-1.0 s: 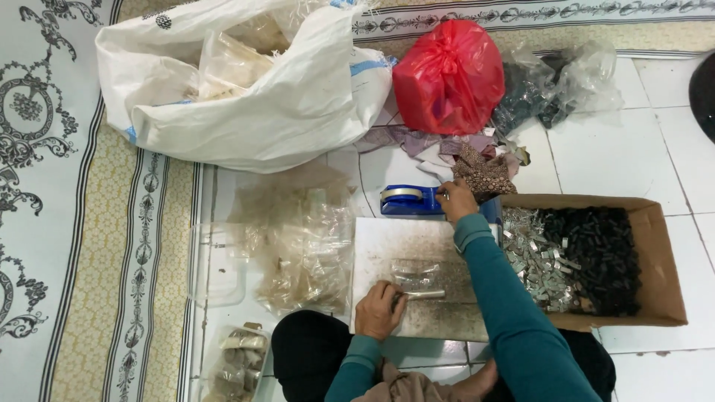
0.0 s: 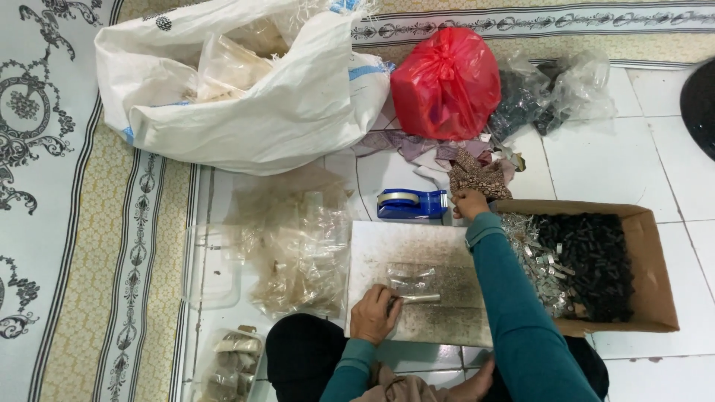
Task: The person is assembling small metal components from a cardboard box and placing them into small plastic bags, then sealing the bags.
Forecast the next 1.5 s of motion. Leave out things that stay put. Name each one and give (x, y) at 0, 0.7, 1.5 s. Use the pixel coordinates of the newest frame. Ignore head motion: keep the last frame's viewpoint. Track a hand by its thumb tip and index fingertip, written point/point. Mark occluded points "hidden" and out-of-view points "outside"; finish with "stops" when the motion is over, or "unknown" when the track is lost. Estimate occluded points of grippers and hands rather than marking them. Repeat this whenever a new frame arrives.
right hand: (453, 199)/(452, 197) (458, 196)/(456, 195) (418, 293)/(421, 285)

